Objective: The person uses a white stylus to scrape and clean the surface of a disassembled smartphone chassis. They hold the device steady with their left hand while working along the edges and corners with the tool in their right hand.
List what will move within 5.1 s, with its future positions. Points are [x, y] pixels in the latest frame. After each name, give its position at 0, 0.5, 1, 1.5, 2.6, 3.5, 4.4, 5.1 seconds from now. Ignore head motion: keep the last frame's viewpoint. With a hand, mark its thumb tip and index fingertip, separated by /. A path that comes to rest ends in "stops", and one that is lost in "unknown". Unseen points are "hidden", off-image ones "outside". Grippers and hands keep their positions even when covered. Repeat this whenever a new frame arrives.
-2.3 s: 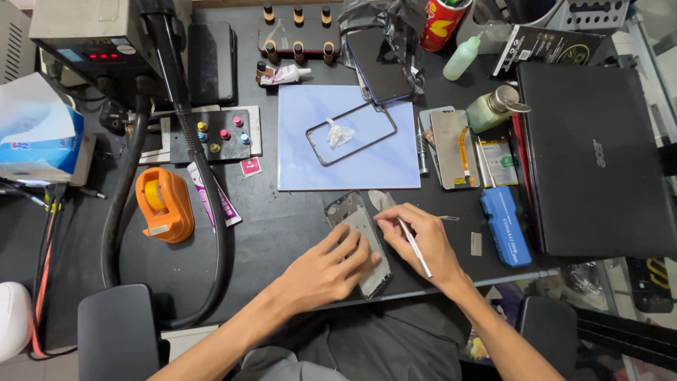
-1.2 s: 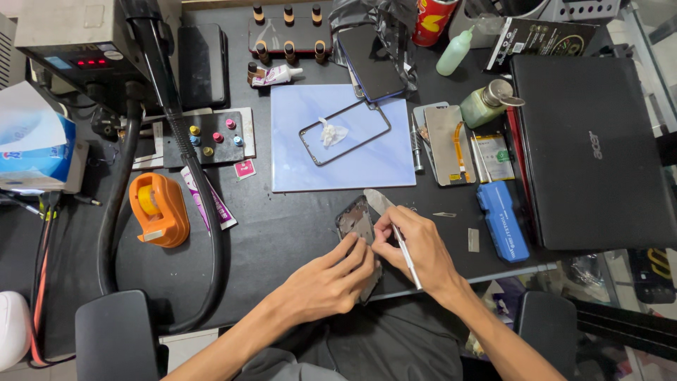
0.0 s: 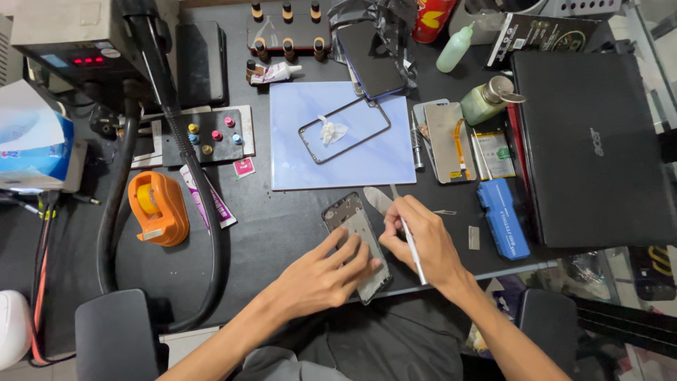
white stylus tool: [410, 243] [417, 246] [409, 263] [408, 264] [407, 264] [406, 267] [399, 273] [398, 275]
gray smartphone chassis: [358, 247] [347, 241] [344, 239] stops
left hand: [352, 278]/[378, 253] [341, 260]/[362, 236] [339, 259]/[357, 235] stops
right hand: [386, 231]/[395, 223] [394, 222]/[395, 213] [377, 245]/[384, 237] [375, 246]/[383, 239] [375, 246]/[380, 238] [373, 249]/[380, 243] stops

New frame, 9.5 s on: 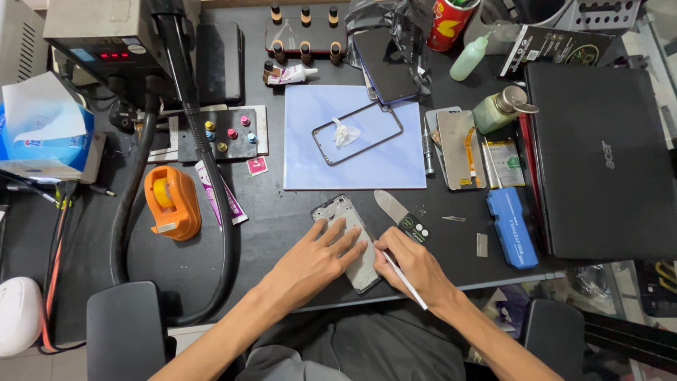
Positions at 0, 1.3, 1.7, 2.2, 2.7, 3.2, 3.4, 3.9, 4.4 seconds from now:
white stylus tool: [403, 278] [403, 273] [399, 268] [398, 271] [400, 262] [402, 274] [403, 276] [403, 275] [396, 270]
left hand: [335, 264]/[359, 238] [339, 261]/[360, 233] [338, 261]/[360, 235] [337, 260]/[362, 237] [330, 262]/[362, 237] [345, 249]/[348, 213] stops
right hand: [379, 257]/[382, 249] [375, 249]/[383, 243] [374, 247]/[381, 239] [371, 245]/[380, 238] [372, 240]/[378, 232] [377, 251]/[382, 244] [377, 252]/[382, 243] [379, 250]/[382, 243] [374, 247]/[376, 238]

